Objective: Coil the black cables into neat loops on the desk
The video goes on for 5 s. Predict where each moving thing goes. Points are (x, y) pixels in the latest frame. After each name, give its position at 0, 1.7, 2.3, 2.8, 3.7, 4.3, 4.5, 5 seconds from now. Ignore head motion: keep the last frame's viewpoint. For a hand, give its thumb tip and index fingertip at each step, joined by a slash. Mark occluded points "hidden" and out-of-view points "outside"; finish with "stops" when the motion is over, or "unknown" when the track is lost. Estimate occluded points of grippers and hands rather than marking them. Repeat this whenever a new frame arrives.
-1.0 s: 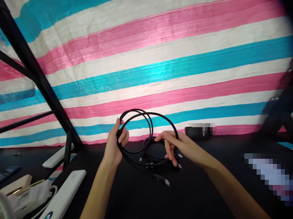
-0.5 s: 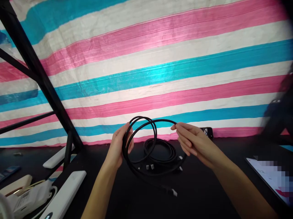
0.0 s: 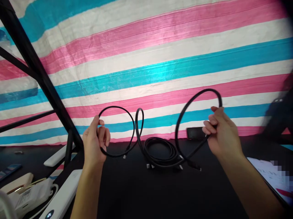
black cable with silver plugs: (153, 139) (145, 150) (133, 139) (167, 160) (132, 149) (134, 150) (140, 142) (154, 127)
left hand: (101, 115)/(105, 125) (103, 120)/(108, 127) (83, 117)/(96, 126) (168, 151)/(158, 151) (133, 129)/(128, 142) (128, 125)/(121, 139) (121, 123)/(123, 133) (124, 125)/(128, 132)
right hand: (214, 105)/(210, 109) (186, 131)/(182, 126) (161, 142)/(174, 153) (166, 134)/(178, 146) (174, 127)/(174, 119) (144, 128)/(139, 133) (154, 120)/(146, 129) (188, 104)/(176, 116)

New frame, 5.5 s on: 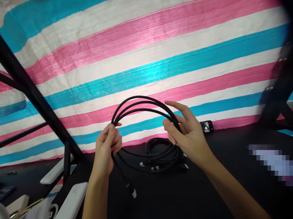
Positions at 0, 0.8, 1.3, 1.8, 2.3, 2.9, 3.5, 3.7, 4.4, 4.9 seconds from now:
black cable with silver plugs: (146, 134) (150, 157) (155, 165) (159, 163) (155, 157) (158, 130) (162, 123) (156, 124) (159, 149) (156, 147)
left hand: (116, 123)/(121, 126) (135, 137)/(134, 147) (147, 143)/(146, 157) (162, 163)/(154, 164) (144, 138)/(149, 135) (140, 132)/(143, 132) (152, 135)/(159, 139) (143, 131)/(143, 147) (144, 138)/(131, 154) (131, 128)/(128, 152)
right hand: (164, 119)/(163, 103) (158, 133)/(146, 124) (151, 147)/(141, 139) (156, 148)/(149, 144) (160, 121)/(156, 132) (186, 105)/(174, 116) (197, 104)/(181, 116) (181, 108)/(177, 118) (164, 118)/(155, 118) (162, 118)/(156, 118)

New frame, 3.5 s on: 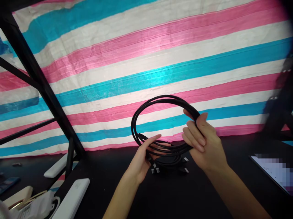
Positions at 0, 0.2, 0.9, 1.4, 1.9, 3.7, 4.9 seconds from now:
black cable with silver plugs: (165, 125) (159, 126) (161, 150) (158, 148) (161, 159) (161, 147) (163, 150)
left hand: (155, 136)/(162, 141) (146, 131)/(146, 147) (147, 138)/(134, 153) (136, 128)/(132, 150) (152, 138)/(140, 154) unknown
right hand: (199, 109)/(183, 120) (184, 112)/(179, 121) (167, 121)/(159, 120) (165, 121)/(159, 121) (156, 133)/(152, 134) (167, 147)/(170, 148) (169, 142)/(170, 142)

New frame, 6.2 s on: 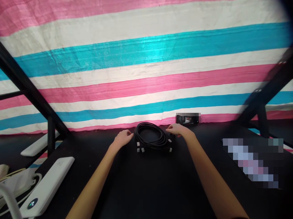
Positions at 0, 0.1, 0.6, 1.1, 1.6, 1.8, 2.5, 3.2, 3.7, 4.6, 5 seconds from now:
black cable with silver plugs: (152, 133) (152, 133) (152, 133) (152, 133) (152, 133) (152, 133) (149, 133) (119, 139) (105, 138) stops
stack of coiled black cables: (154, 139) (154, 139) (154, 139) (154, 139) (154, 139) (154, 139) (151, 140) (120, 147) (105, 147) (106, 146) (106, 145)
left hand: (134, 133)/(132, 136) (134, 133)/(132, 136) (134, 133)/(131, 136) (134, 133)/(131, 136) (133, 133)/(131, 136) (133, 133)/(131, 136) (161, 150)/(156, 139) (128, 159)/(121, 150) (117, 141)/(109, 140) (97, 135)/(93, 133) (99, 132)/(94, 132)
right hand: (167, 131)/(167, 133) (167, 131)/(167, 133) (167, 131)/(167, 132) (166, 131)/(167, 133) (166, 132)/(166, 133) (166, 132)/(166, 134) (159, 136)/(161, 135) (159, 137)/(158, 135) (158, 139)/(158, 136) (157, 140)/(156, 139) (157, 141)/(157, 139)

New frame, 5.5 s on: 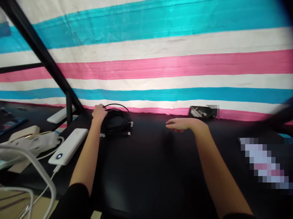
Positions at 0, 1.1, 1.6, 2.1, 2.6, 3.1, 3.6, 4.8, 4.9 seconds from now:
black cable with silver plugs: hidden (114, 109) (123, 93) (142, 104) (146, 102) (150, 103) (146, 113) (143, 106) (148, 106)
right hand: (167, 126)/(165, 126) (167, 126)/(165, 125) (159, 109)/(158, 105) (161, 102)/(156, 109) (190, 79)/(179, 88) (235, 65)/(206, 82) (197, 79)/(181, 99) (170, 106)/(170, 86) (162, 110)/(161, 87)

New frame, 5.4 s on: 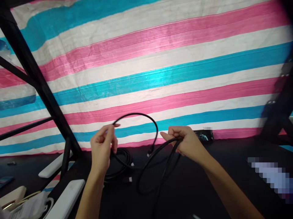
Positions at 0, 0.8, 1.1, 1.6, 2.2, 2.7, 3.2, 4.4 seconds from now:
black cable with silver plugs: (146, 152) (162, 156) (153, 154) (159, 142) (154, 134) (161, 147) (163, 132) (119, 122)
left hand: (114, 126)/(119, 128) (161, 153)/(158, 143) (147, 143)/(149, 144) (141, 131)/(142, 140) (133, 131)/(136, 149) (141, 134)/(135, 153) (138, 132)/(125, 128) (111, 129)/(101, 139)
right hand: (157, 134)/(174, 142) (164, 130)/(163, 122) (153, 147)/(149, 140) (170, 124)/(167, 129) (173, 118)/(168, 123) (165, 129)/(159, 125) (183, 122)/(177, 116) unknown

